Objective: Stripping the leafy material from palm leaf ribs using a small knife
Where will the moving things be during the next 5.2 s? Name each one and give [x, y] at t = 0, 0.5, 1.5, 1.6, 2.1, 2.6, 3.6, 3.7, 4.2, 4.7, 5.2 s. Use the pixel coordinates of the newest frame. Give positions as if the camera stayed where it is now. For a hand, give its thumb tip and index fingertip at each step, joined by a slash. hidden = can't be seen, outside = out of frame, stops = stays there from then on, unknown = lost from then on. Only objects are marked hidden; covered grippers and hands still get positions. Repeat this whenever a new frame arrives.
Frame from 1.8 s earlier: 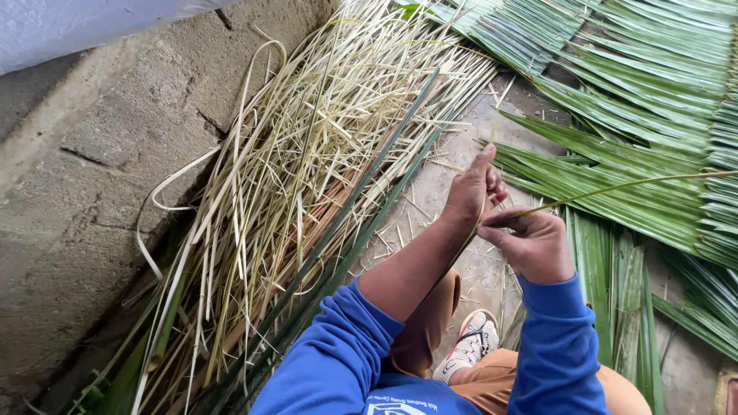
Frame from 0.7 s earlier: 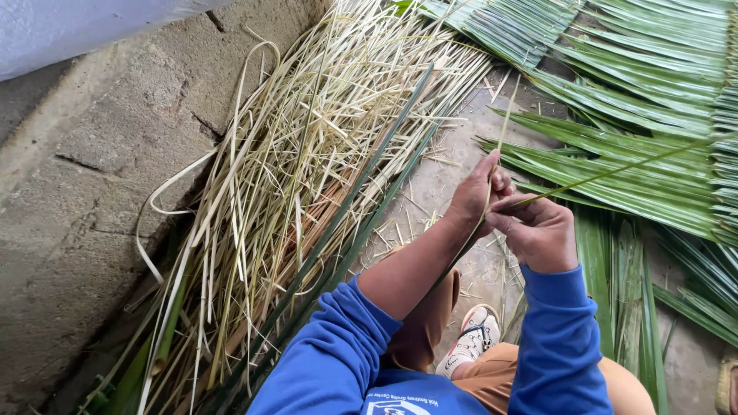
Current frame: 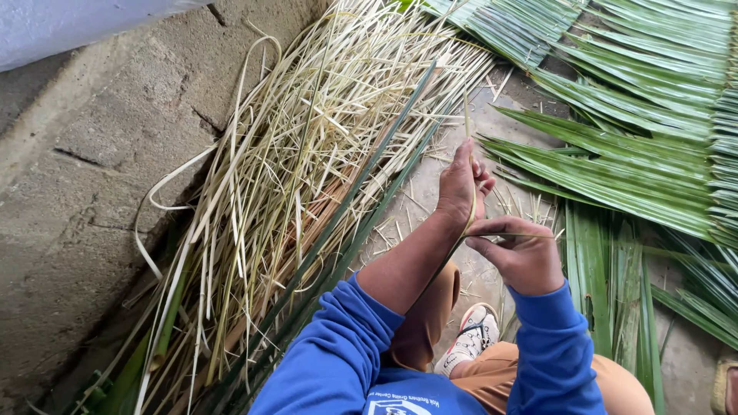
thin green and pale palm rib: [466, 232] [487, 215] [474, 220] [471, 222] [493, 205] [479, 222] [511, 186] [511, 185] [504, 188] [491, 199] [483, 208]
left hand: [468, 138]/[472, 167] [499, 149]/[504, 175] [472, 143]/[479, 163] [467, 144]/[474, 162] [507, 151]/[506, 184] [486, 143]/[486, 170] [510, 186]/[512, 186] [509, 186]/[511, 185] [509, 169]/[508, 179] [487, 149]/[489, 190] [474, 147]/[481, 187]
right hand: [469, 243]/[476, 231] [496, 219]/[506, 211] [484, 228]/[489, 217] [479, 230]/[486, 220] [502, 213]/[509, 203] [491, 227]/[498, 218] [520, 199]/[521, 187] [515, 199]/[517, 187] [529, 197]/[526, 186] [521, 186]/[512, 188] [530, 199]/[521, 201]

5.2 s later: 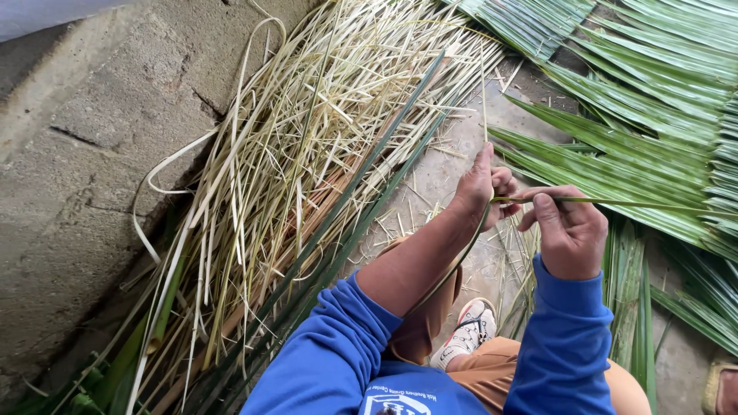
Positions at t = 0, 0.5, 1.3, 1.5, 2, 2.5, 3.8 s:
thin green and pale palm rib: [491, 202] [493, 211] [488, 223] [487, 216] [496, 204] [491, 202] [480, 223]
left hand: [484, 140]/[490, 181] [479, 146]/[487, 187] [473, 141]/[478, 180] [473, 139]/[480, 176] [497, 141]/[505, 180] [487, 141]/[495, 177] [470, 139]/[482, 172]
right hand: [541, 194]/[532, 196] [518, 191]/[522, 187] [511, 216]/[519, 205] [495, 220]/[504, 209] [507, 201]/[514, 194] [497, 216]/[502, 206] [491, 228]/[495, 223]

